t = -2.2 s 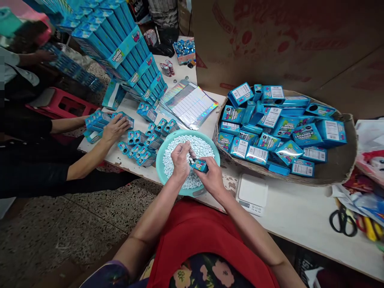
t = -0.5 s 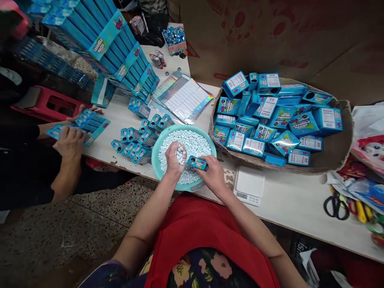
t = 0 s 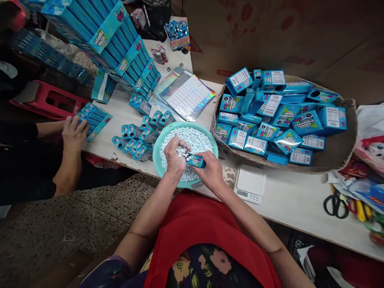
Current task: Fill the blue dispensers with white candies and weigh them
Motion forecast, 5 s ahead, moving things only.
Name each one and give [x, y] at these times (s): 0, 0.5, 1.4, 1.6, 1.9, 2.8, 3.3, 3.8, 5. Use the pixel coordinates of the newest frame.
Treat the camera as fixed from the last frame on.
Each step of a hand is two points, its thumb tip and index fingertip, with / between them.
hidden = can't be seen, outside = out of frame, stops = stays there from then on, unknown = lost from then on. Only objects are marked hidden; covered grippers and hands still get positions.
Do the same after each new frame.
blue candy dispenser: [194, 161] [197, 159] [215, 166] [251, 182] [262, 177] stops
blue candy dispenser: hidden hidden hidden hidden hidden [327, 154] [200, 159] [198, 158] [198, 156]
left hand: [178, 136]/[181, 144] [188, 134]/[186, 136] [189, 141]/[187, 142] [196, 152]/[191, 147] [197, 150]/[193, 149] [183, 139]/[186, 142] [179, 134]/[180, 139] [182, 133]/[184, 141] [187, 129]/[190, 134]
right hand: [194, 163]/[194, 156] [197, 161]/[196, 154] [214, 172]/[219, 163] [246, 183]/[254, 177] [265, 179]/[278, 174] [329, 163]/[321, 145] [197, 165]/[199, 156] [198, 162]/[200, 157] [197, 160]/[198, 154]

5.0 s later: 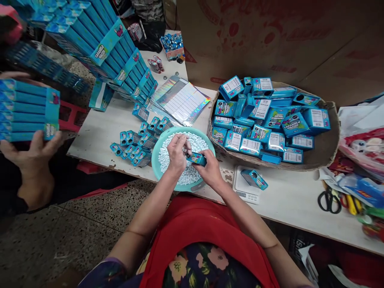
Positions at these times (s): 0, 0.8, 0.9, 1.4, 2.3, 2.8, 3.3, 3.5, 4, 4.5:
blue candy dispenser: [196, 159] [208, 162] [209, 162] [199, 162] [200, 161] [201, 161] [200, 163] [203, 163] [201, 182] [218, 191]
left hand: [185, 134]/[187, 139] [199, 152]/[196, 155] [195, 149]/[192, 154] [182, 139]/[186, 145] [189, 135]/[191, 143] [189, 136]/[191, 143] [195, 137]/[194, 143] [191, 136]/[190, 143] [186, 143]/[184, 148] unknown
right hand: [195, 163]/[196, 158] [207, 166]/[212, 160] [208, 166]/[213, 160] [200, 166]/[200, 161] [202, 164]/[203, 160] [201, 165]/[203, 161] [202, 166]/[204, 162] [203, 165]/[205, 160] [203, 189]/[207, 178] [219, 198]/[224, 188]

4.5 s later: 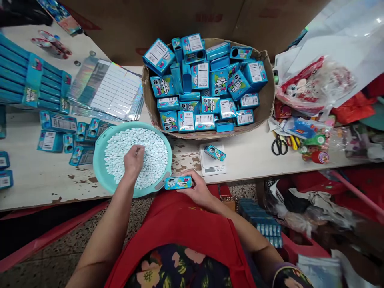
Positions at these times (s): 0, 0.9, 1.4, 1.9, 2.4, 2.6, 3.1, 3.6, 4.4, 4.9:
blue candy dispenser: [215, 153] [112, 147] [62, 175] [39, 177] [39, 177] [39, 177] hidden hidden hidden hidden
blue candy dispenser: [178, 182] [218, 156] [217, 154] [217, 154] [193, 161] [185, 164] [172, 171] [181, 167] [216, 156] [217, 155]
right hand: [177, 191]/[181, 179] [216, 160]/[223, 154] [237, 167]/[238, 161] [214, 158]/[223, 151] [188, 166]/[195, 157] [179, 172]/[185, 161] [169, 177]/[171, 168] [177, 173]/[180, 164] [213, 159]/[217, 153] [211, 117]/[221, 125]

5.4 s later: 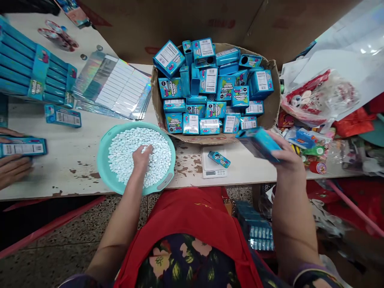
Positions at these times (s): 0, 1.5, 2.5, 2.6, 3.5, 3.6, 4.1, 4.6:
blue candy dispenser: [219, 159] [219, 159] [219, 159] [219, 159] [79, 158] [62, 163] [72, 159] [72, 159]
blue candy dispenser: [263, 145] [227, 187] [248, 190] [248, 191] [212, 182] [205, 182] [196, 182] [198, 180]
left hand: [152, 146]/[150, 148] [159, 155]/[159, 155] [210, 153]/[212, 152] [206, 153]/[207, 153] [84, 163]/[61, 157] [72, 166]/[51, 166] [119, 167]/[112, 160] [167, 179]/[168, 179]
right hand: [271, 148]/[258, 130] [235, 185]/[232, 175] [260, 189]/[253, 185] [257, 189]/[252, 186] [218, 170]/[200, 172] [212, 169]/[194, 172] [198, 176]/[196, 170] [200, 172]/[199, 172]

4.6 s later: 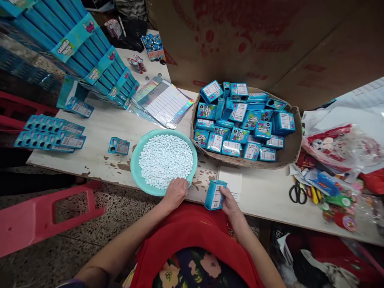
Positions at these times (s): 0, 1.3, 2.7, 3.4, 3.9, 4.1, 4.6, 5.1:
blue candy dispenser: [215, 194] [189, 171] [175, 171] [174, 169] [181, 170] [183, 168] [184, 168] [174, 170]
left hand: [185, 186]/[185, 186] [169, 157]/[168, 159] [155, 146]/[160, 154] [156, 146]/[163, 152] [163, 144]/[164, 146] [181, 156]/[180, 156] [162, 153]/[163, 157] [158, 148]/[159, 152]
right hand: [219, 186]/[217, 187] [186, 175]/[189, 166] [170, 174]/[174, 166] [170, 174]/[173, 165] [178, 173]/[182, 164] [181, 174]/[186, 166] [181, 172]/[185, 166] [173, 173]/[174, 166]

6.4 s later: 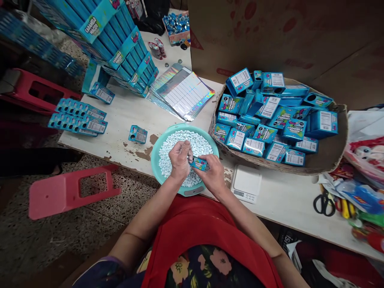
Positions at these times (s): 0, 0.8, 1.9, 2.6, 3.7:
blue candy dispenser: [199, 163] [250, 186] [254, 180] stops
blue candy dispenser: hidden hidden hidden [228, 179] [197, 164]
left hand: [187, 139]/[188, 150] [204, 168]/[203, 155] [186, 144]/[189, 144] [189, 142]/[189, 145] [190, 141]/[189, 145]
right hand: [194, 165]/[198, 158] [249, 188]/[256, 183] unknown

